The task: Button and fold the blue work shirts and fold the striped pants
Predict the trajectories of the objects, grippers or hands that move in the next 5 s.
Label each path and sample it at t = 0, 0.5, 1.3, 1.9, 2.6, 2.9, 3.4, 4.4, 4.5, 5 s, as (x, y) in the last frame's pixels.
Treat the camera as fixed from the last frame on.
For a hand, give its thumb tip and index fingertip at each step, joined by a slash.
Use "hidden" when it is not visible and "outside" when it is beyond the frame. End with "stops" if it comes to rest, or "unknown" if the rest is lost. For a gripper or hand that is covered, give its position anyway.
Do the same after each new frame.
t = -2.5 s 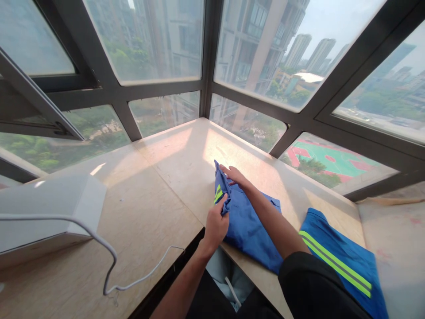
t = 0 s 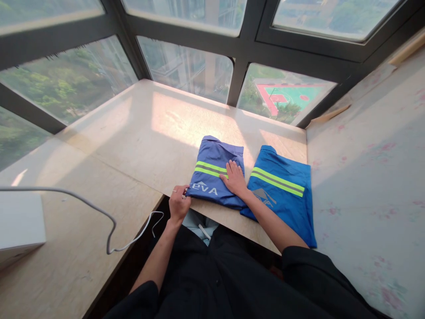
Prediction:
left hand: (187, 194)/(190, 187) (187, 198)/(191, 186) (183, 199)/(184, 208) (186, 199)/(197, 189) (185, 201)/(192, 191) (185, 202)/(192, 196) (186, 201)/(192, 198) (183, 196)/(185, 187) (186, 187)/(185, 181) (200, 185)/(195, 189)
right hand: (221, 175)/(226, 164) (216, 169)/(215, 159) (202, 158)/(195, 158) (202, 157)/(195, 158) (205, 138)/(206, 142) (203, 143)/(206, 144) (207, 138)/(209, 141) (213, 136)/(214, 141) (217, 137)/(218, 143) (224, 147)/(227, 147)

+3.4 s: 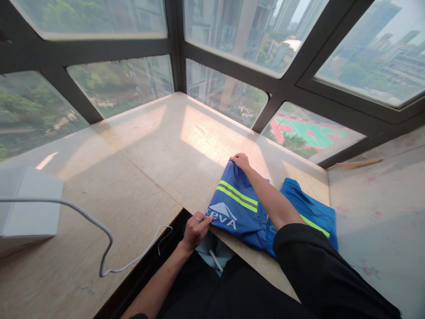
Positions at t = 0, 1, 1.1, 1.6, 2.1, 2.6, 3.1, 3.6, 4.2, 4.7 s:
blue CEVA work shirt with reflective stripes: (239, 203) (239, 203) (239, 202) (239, 202) (239, 202) (239, 203) (234, 201) (230, 193) stops
left hand: (209, 220)/(215, 219) (207, 215)/(210, 205) (210, 204)/(208, 197) (223, 206)/(216, 208) (223, 205)/(218, 203) (222, 216)/(217, 210) (214, 216)/(207, 208) (211, 212)/(206, 206) (249, 198)/(252, 191) (249, 201)/(250, 188)
right hand: (232, 158)/(232, 161) (239, 158)/(238, 162) (243, 159)/(242, 165) (249, 171)/(251, 171) (252, 181)/(260, 183) (257, 190)/(259, 185) (251, 231)/(256, 217) (255, 215)/(256, 218) (256, 219)/(255, 225) (257, 227)/(257, 237)

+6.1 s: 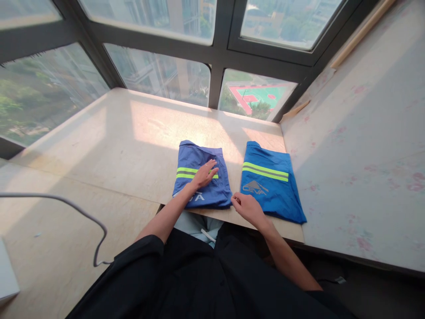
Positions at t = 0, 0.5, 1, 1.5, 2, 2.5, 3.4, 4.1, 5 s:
blue CEVA work shirt with reflective stripes: (202, 176) (200, 177) (200, 177) (200, 178) (204, 180) (205, 181) (206, 182) (207, 173) (193, 192)
left hand: (217, 169)/(218, 164) (191, 209)/(190, 197) (179, 208)/(183, 205) (176, 212)/(185, 211) (187, 200)/(187, 200) (194, 205)/(192, 200) (197, 199)/(197, 196) (191, 186)/(191, 184) (187, 216)/(185, 212)
right hand: (232, 199)/(232, 205) (211, 208)/(211, 204) (214, 207)/(213, 208) (219, 210)/(215, 212) (219, 175)/(219, 167) (204, 157)/(206, 144) (205, 162)/(200, 162) (253, 179)/(228, 181) (198, 162)/(201, 159)

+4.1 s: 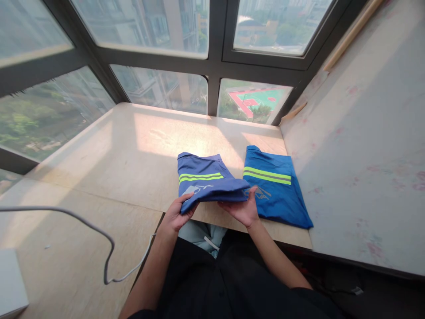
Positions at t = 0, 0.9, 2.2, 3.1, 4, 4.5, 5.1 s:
blue CEVA work shirt with reflective stripes: (207, 180) (196, 199) (270, 185) stops
left hand: (192, 193)/(192, 191) (189, 224)/(187, 220) (260, 200)/(251, 194) (254, 199)/(251, 183) (259, 161)/(254, 149) (256, 157)/(250, 149) (254, 182)/(248, 169)
right hand: (254, 184)/(228, 187) (199, 169)/(202, 166) (279, 160)/(282, 156) (268, 201)/(268, 189) (260, 168)/(265, 159) (269, 165)/(274, 160) (265, 171)/(272, 162)

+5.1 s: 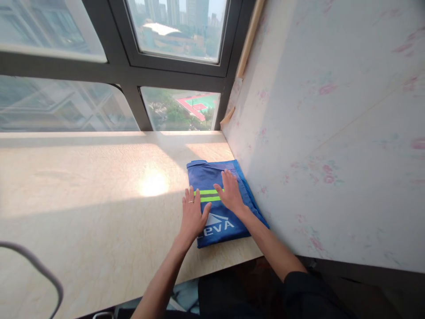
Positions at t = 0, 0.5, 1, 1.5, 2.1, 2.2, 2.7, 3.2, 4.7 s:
left hand: (208, 203)/(199, 189) (210, 221)/(206, 203) (182, 221)/(189, 216) (171, 230)/(172, 233) (165, 237)/(169, 228) (165, 237)/(169, 227) (166, 238)/(170, 227) (167, 226)/(172, 221) (164, 227)/(169, 227)
right hand: (216, 186)/(220, 173) (227, 219)/(227, 203) (228, 214)/(222, 208) (174, 223)/(171, 230) (173, 228)/(173, 237) (173, 228)/(173, 237) (174, 226)/(176, 239) (177, 223)/(178, 233) (177, 221)/(176, 231)

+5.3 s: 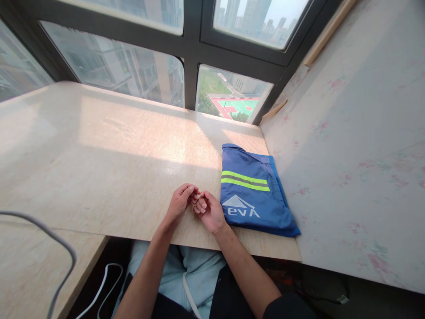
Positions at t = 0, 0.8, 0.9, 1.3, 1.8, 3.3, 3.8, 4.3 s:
blue CEVA work shirt with reflective stripes: (252, 189) (252, 189) (252, 189) (252, 189) (248, 188) (210, 175) (182, 190) (173, 199)
left hand: (195, 187)/(198, 192) (187, 185)/(189, 185) (187, 186)/(188, 187) (220, 197)/(215, 193) (229, 200)/(223, 189) (180, 195)/(202, 194) (171, 200)/(177, 196) (125, 204)/(141, 204)
right hand: (204, 190)/(203, 198) (203, 197)/(199, 204) (204, 206)/(198, 214) (276, 222)/(265, 222) (267, 208)/(270, 196) (198, 226)/(187, 205) (191, 223)/(191, 193) (212, 184)/(211, 178)

